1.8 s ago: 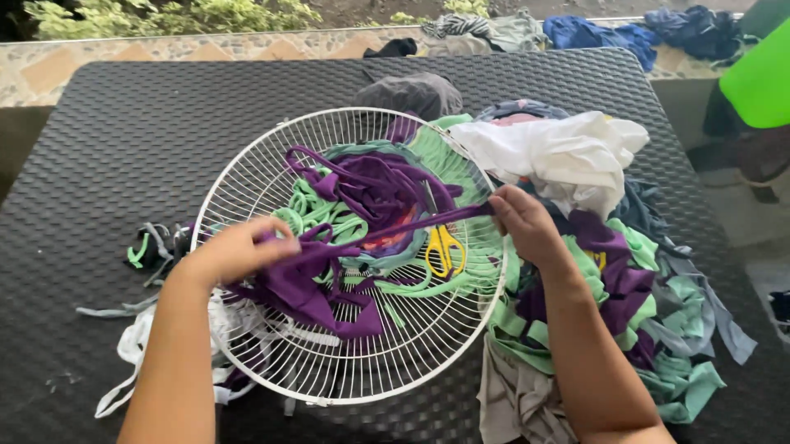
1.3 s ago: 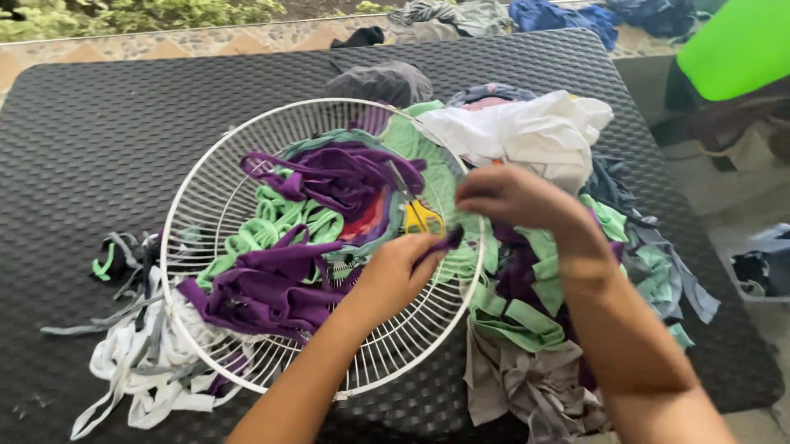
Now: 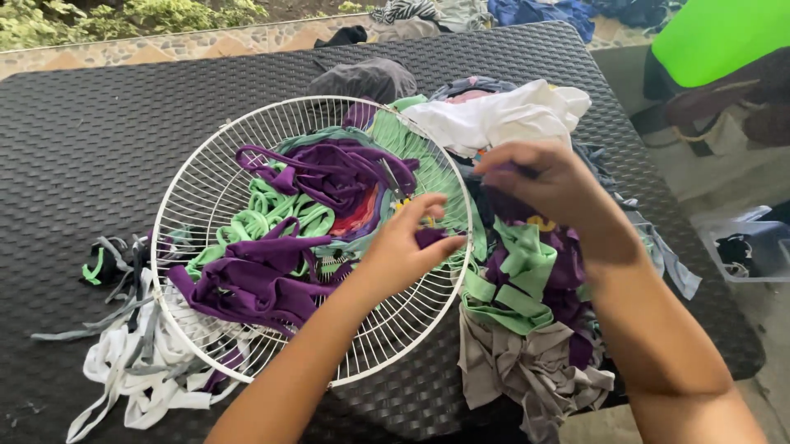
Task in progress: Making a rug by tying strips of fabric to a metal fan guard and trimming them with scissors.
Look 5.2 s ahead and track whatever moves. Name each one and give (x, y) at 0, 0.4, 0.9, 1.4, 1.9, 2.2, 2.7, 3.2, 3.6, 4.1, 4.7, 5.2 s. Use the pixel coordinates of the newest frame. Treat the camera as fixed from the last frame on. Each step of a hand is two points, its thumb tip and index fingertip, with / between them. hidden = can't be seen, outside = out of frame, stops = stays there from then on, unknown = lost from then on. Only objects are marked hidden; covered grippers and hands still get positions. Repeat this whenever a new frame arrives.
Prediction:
purple fabric piece with yellow print: (525, 216) (473, 203) (534, 165) (530, 136) stops
purple fabric strip: hidden hidden hidden (529, 244) (481, 243) (335, 202) (312, 242) (338, 215) (303, 271) (303, 271) (387, 227) (396, 222)
wide purple fabric strip: hidden hidden hidden hidden hidden (514, 267) (514, 267) (481, 191) (344, 207) (335, 197) (381, 300) (381, 300)
left hand: (458, 242)/(442, 199) (421, 201)/(431, 191) (423, 186)/(422, 167) (450, 261)/(448, 251) (443, 227)/(458, 212) (192, 169)/(217, 173) (333, 233)/(350, 256) (403, 248)/(397, 228) (280, 197)/(281, 192) (202, 214)/(207, 202) (372, 261)/(380, 246) (327, 285)/(315, 250)
right hand: (489, 181)/(482, 171) (483, 167)/(466, 136) (571, 136)/(568, 98) (529, 236)/(517, 202) (457, 210)/(448, 181) (492, 255)/(483, 246) (483, 251)/(467, 228) (509, 139)/(497, 137) (420, 243)/(401, 218) (463, 162)/(448, 163) (419, 252)/(399, 214) (495, 163)/(474, 158)

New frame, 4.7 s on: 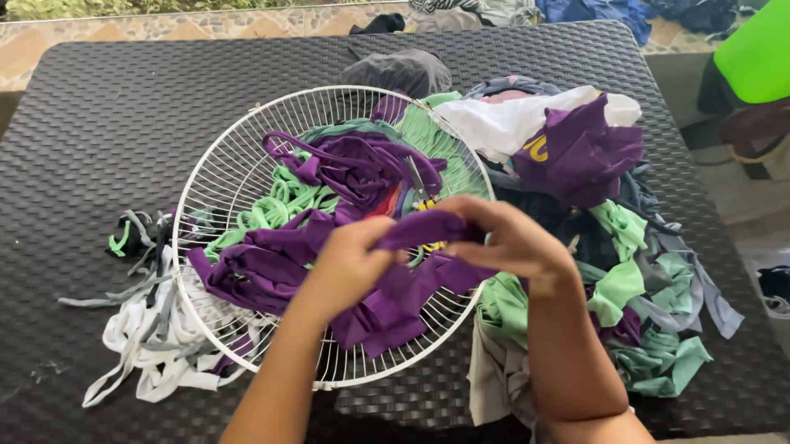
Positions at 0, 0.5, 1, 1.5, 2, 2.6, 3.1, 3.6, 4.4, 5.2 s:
yellow-handled scissors: (425, 200) (425, 200) (425, 200) (425, 200) (425, 200) (420, 210) (403, 205) (406, 223) (426, 216) (449, 205)
purple fabric strip: (420, 231) (430, 227) (454, 209) (401, 257) (335, 273) (361, 258) (359, 262) (362, 249) (396, 263) (405, 256)
left hand: (397, 262)/(406, 247) (351, 281)/(343, 245) (254, 208)/(247, 203) (409, 274)/(408, 262) (318, 261)/(332, 254) (352, 261)/(361, 255) (347, 259)/(358, 262) (352, 256)/(362, 252) (393, 272)/(398, 256) (401, 275)/(398, 255)
right hand: (447, 258)/(430, 218) (533, 173)/(510, 167) (482, 189)/(469, 184) (413, 262)/(421, 257) (430, 212)/(430, 196) (421, 217)/(429, 202) (426, 205)/(399, 197) (386, 257)/(387, 217) (399, 248)/(405, 211) (410, 235)/(426, 198)

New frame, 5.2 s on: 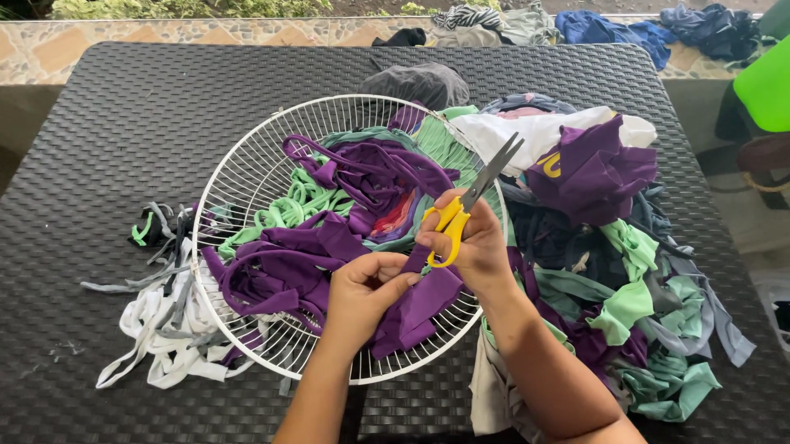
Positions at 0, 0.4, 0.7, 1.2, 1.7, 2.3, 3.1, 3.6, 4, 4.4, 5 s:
yellow-handled scissors: (462, 210) (447, 214) (394, 260) (389, 262) (388, 261) (391, 259) (404, 260) (407, 265) (411, 264) (421, 271) (424, 276)
purple fabric strip: (417, 259) (404, 252) (332, 226) (342, 224) (341, 220) (351, 222) (361, 227) (374, 233) (376, 238) (379, 250) (384, 256)
left hand: (412, 280)/(409, 261) (394, 263)/(396, 255) (326, 237)/(327, 221) (338, 237)/(328, 213) (339, 236)/(319, 209) (345, 236)/(347, 233) (359, 250)/(354, 244) (366, 254)/(361, 257) (364, 258)/(368, 257) (368, 271)/(373, 267) (369, 278)/(376, 273)
right hand: (422, 241)/(439, 206) (418, 241)/(435, 203) (398, 304)/(390, 254) (391, 303)/(388, 261) (384, 303)/(383, 264) (384, 300)/(390, 254) (403, 299)/(403, 258) (410, 311)/(403, 255) (417, 312)/(412, 263) (430, 316)/(421, 272) (438, 319)/(425, 276)

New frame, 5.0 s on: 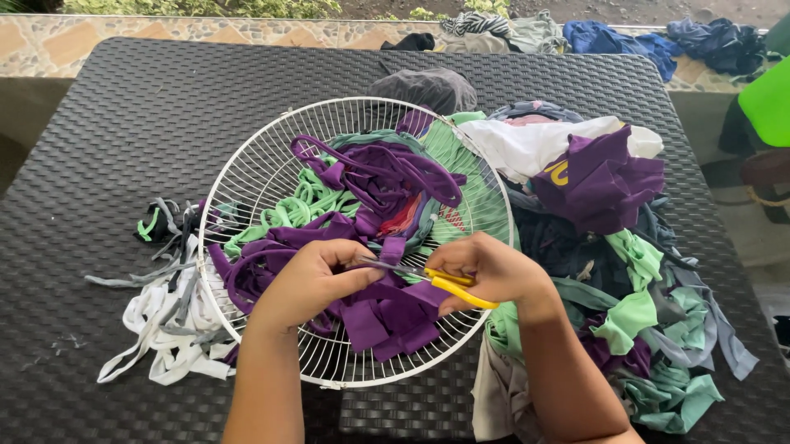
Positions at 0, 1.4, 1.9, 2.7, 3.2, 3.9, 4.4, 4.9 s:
yellow-handled scissors: (430, 276) (434, 266) (437, 221) (432, 215) stops
purple fabric strip: (390, 255) (378, 258) (406, 255) (417, 249) (451, 242) (441, 249) (432, 250) (428, 251)
left hand: (375, 277)/(382, 272) (380, 265)/(379, 269) (405, 262)/(409, 248) (412, 261)/(409, 250) (425, 271)/(422, 263) (440, 270)/(433, 234) (421, 259)/(420, 248) (420, 256)/(417, 246)
right hand: (442, 320)/(430, 276) (444, 308)/(435, 268) (450, 250)/(452, 202) (426, 253)/(435, 246) (486, 212)/(485, 206) (452, 238)/(452, 232) (441, 259)/(443, 246) (437, 256)/(447, 252)

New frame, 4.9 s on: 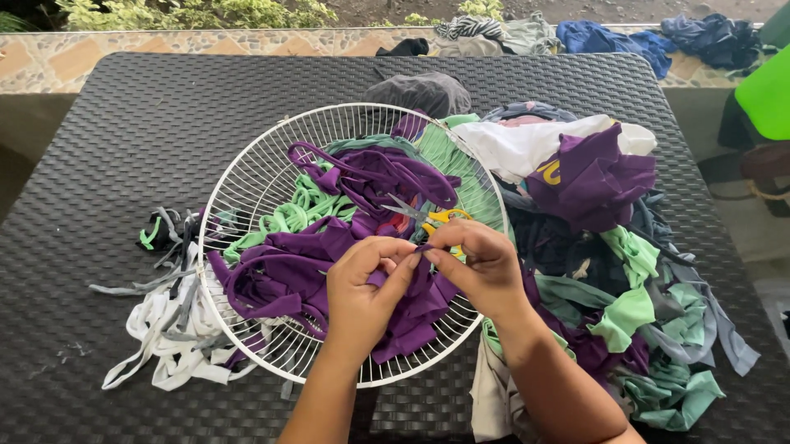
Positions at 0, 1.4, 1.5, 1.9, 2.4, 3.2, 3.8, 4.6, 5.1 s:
yellow-handled scissors: (427, 220) (427, 220) (427, 220) (427, 220) (427, 220) (426, 217) (403, 253) (384, 254) (382, 256)
purple fabric strip: (422, 253) (416, 250) (414, 249) (414, 252) (411, 254) (398, 262) (365, 257) (356, 252) (356, 256)
left hand: (414, 258)/(411, 248) (412, 261)/(406, 245) (413, 262)/(404, 248) (406, 262)/(405, 251) (399, 254)/(401, 244) (390, 261)/(391, 251) (347, 247)/(351, 239) (336, 243)/(345, 245) (340, 246)/(348, 248)
right hand: (431, 258)/(441, 254) (438, 254)/(429, 248) (437, 252)/(428, 246) (424, 256)/(424, 244) (422, 264)/(423, 243) (441, 242)/(436, 210) (419, 286)/(405, 247) (405, 286)/(394, 244) (401, 291)/(392, 245)

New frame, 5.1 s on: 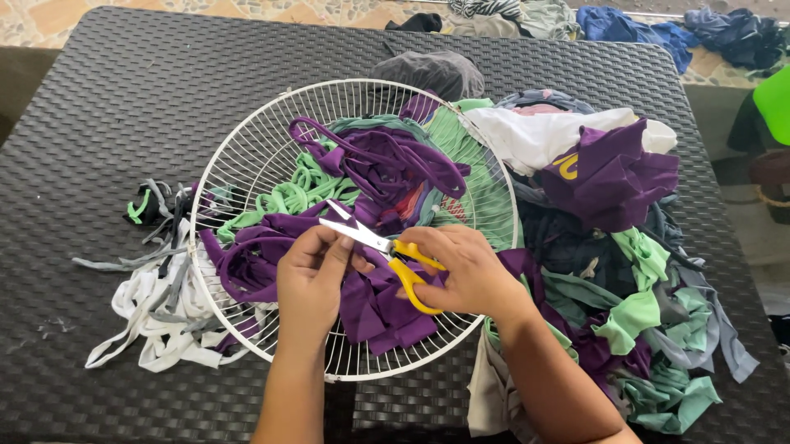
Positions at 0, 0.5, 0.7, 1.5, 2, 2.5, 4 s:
yellow-handled scissors: (393, 252) (392, 255) (394, 256) (446, 193) stops
purple fabric strip: (363, 249) (364, 249) (365, 251) (362, 234) (353, 212) (275, 262) (361, 245)
wide purple fabric strip: (393, 318) (393, 318) (393, 318) (393, 318) (393, 318) (417, 313) (542, 193)
left hand: (347, 238)/(355, 240) (350, 241)/(358, 248) (352, 242)/(361, 248) (320, 239)/(330, 223) (170, 232)/(164, 224) (111, 253)/(107, 245) (272, 268)/(269, 263)
right hand: (409, 288)/(403, 240) (405, 294)/(400, 243) (402, 300)/(402, 247) (390, 295)/(375, 234) (505, 220)/(491, 191) (452, 311)/(437, 298) (604, 163)/(607, 144)

